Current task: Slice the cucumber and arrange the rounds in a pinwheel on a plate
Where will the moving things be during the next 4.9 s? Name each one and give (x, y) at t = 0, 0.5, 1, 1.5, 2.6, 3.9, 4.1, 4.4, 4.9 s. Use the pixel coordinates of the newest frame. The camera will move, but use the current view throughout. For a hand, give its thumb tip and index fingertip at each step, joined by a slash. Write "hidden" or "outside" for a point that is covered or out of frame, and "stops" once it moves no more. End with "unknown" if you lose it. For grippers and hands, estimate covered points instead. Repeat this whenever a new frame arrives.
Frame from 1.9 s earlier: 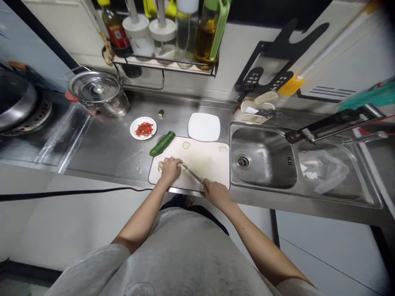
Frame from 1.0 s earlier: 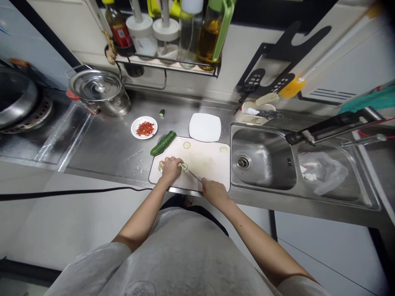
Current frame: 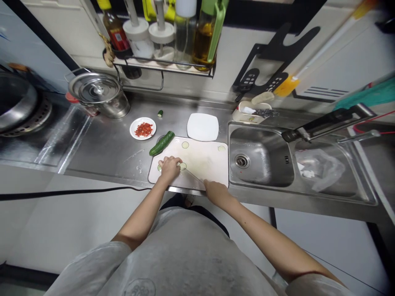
black-handled kitchen knife: (197, 178) (201, 181) (208, 178) (207, 178) (206, 178) (212, 178) (210, 177) (208, 177) (203, 179)
thin cucumber slice: (183, 166) (183, 166) (184, 166) (169, 166) (164, 166) (160, 168) stops
thin cucumber slice: (185, 145) (185, 145) (185, 145) (185, 145) (185, 145) (187, 147) (189, 160) (185, 167) (182, 167)
left hand: (178, 166)/(182, 164) (181, 166)/(180, 163) (180, 166)/(183, 165) (168, 167)/(169, 166) (159, 164)/(161, 165) (185, 148)/(187, 148) (184, 158)/(187, 156) (180, 165)/(183, 164) (177, 164)/(180, 164)
right hand: (210, 188)/(206, 186) (212, 192)/(210, 192) (214, 189)/(213, 191) (213, 188)/(212, 190) (212, 188)/(212, 190) (218, 190)/(217, 191) (217, 188)/(216, 190) (215, 188)/(214, 190) (210, 188)/(209, 189)

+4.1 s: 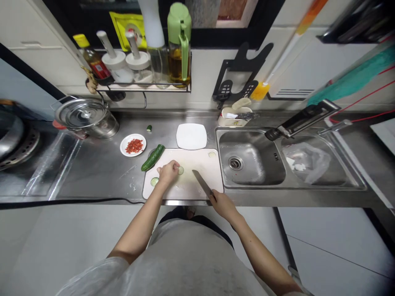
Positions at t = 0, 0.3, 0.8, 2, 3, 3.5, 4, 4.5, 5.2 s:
black-handled kitchen knife: (204, 185) (202, 185) (196, 187) (187, 187) (189, 187) (191, 189) (193, 191) stops
thin cucumber slice: (181, 170) (177, 178) (175, 178) (174, 178) (174, 178) (173, 178) (173, 179) (173, 180) (151, 182)
left hand: (175, 169)/(179, 167) (172, 177)/(176, 175) (170, 175)/(173, 176) (172, 179)/(173, 175) (172, 178)/(173, 175) (172, 178)/(173, 175) (172, 179)/(173, 175) (170, 178)/(173, 178) (149, 182)/(151, 180)
right hand: (211, 195)/(211, 197) (209, 196)/(209, 197) (204, 196)/(205, 197) (196, 193)/(195, 193) (198, 194)/(196, 193) (202, 197)/(200, 196) (207, 201)/(205, 200) stops

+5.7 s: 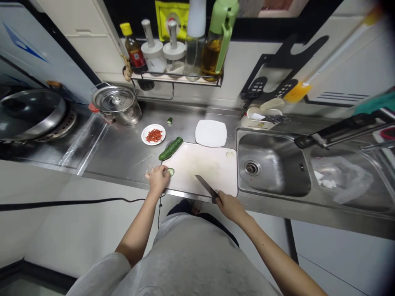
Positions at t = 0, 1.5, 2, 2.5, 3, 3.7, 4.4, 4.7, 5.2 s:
black-handled kitchen knife: (207, 187) (237, 171) (235, 168) stops
white square plate: (211, 133) (211, 133) (211, 133) (213, 135) (213, 135) (204, 165) stops
left hand: (167, 171)/(168, 171) (185, 172)/(186, 172) (200, 148)/(197, 142) (197, 137)/(196, 131) (195, 138)/(197, 132) (184, 167)/(186, 162) (184, 167)/(186, 163) (173, 170)/(174, 167) (169, 172)/(167, 170)
right hand: (218, 198)/(217, 197) (235, 175)/(238, 177) (240, 159)/(245, 158) (229, 139)/(228, 139) (232, 142)/(229, 141) (224, 171)/(221, 170) (222, 173)/(220, 172) (225, 172)/(225, 170) (227, 175)/(226, 173)

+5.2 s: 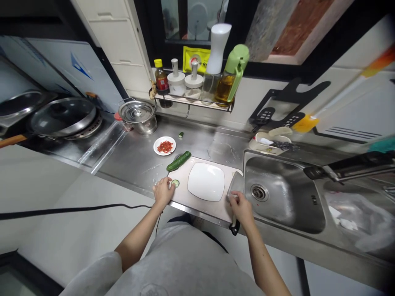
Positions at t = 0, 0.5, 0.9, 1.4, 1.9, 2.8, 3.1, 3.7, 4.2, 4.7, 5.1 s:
thin cucumber slice: (175, 183) (175, 183) (175, 183) (183, 181) (202, 184) (205, 179) (207, 177) (209, 168) (208, 173) stops
left hand: (173, 184)/(171, 181) (171, 183)/(172, 182) (171, 182)/(172, 182) (180, 182)/(180, 182) (199, 184)/(197, 183) (204, 180)/(201, 181) (207, 178)/(203, 175) (206, 170)/(205, 167) stops
right hand: (231, 195)/(230, 193) (229, 196)/(228, 195) (227, 196)/(226, 196) (219, 191)/(218, 191) (204, 184)/(201, 184) (207, 185)/(205, 187) (208, 182)/(207, 184) (211, 173)/(210, 175) stops

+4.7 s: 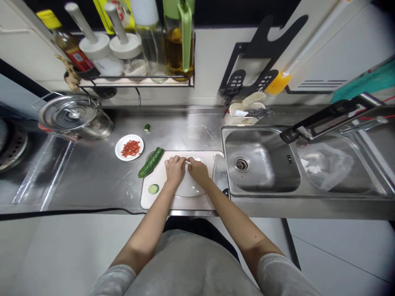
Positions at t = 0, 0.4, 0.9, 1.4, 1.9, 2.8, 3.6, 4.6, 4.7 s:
thin cucumber slice: (153, 189) (153, 189) (153, 189) (153, 189) (153, 189) (153, 188) (175, 184) (182, 188) (182, 187)
left hand: (185, 161)/(185, 161) (185, 162)/(186, 160) (185, 161)/(186, 160) (182, 160)/(184, 159) (144, 184)/(145, 180) (150, 188)/(151, 188) (168, 178)/(176, 182) (184, 191)/(180, 175) (184, 189)/(179, 174)
right hand: (191, 164)/(189, 162) (190, 163)/(189, 164) (190, 165)/(189, 166) (192, 164)/(191, 163) (227, 173)/(226, 169) (215, 181)/(215, 177) (183, 184)/(181, 185) (185, 190)/(187, 193) (185, 188)/(188, 190)

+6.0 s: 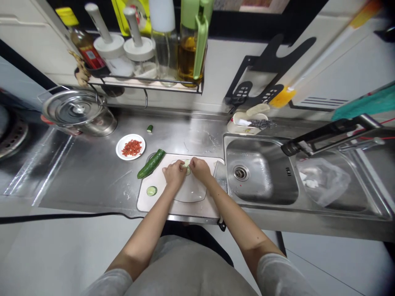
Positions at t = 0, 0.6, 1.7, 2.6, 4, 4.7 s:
thin cucumber slice: (187, 164) (186, 163) (190, 165) (184, 171) stops
thin cucumber slice: (151, 191) (151, 191) (151, 191) (151, 191) (179, 190) (192, 190)
left hand: (184, 168)/(184, 165) (185, 167)/(184, 165) (186, 166)/(183, 166) (149, 191)/(149, 190) (178, 194)/(175, 189) (194, 193)/(192, 182)
right hand: (193, 164)/(191, 165) (193, 166)/(192, 163) (194, 167)/(198, 166) (228, 187)/(227, 192) (187, 194)/(187, 188) (197, 194)/(196, 195)

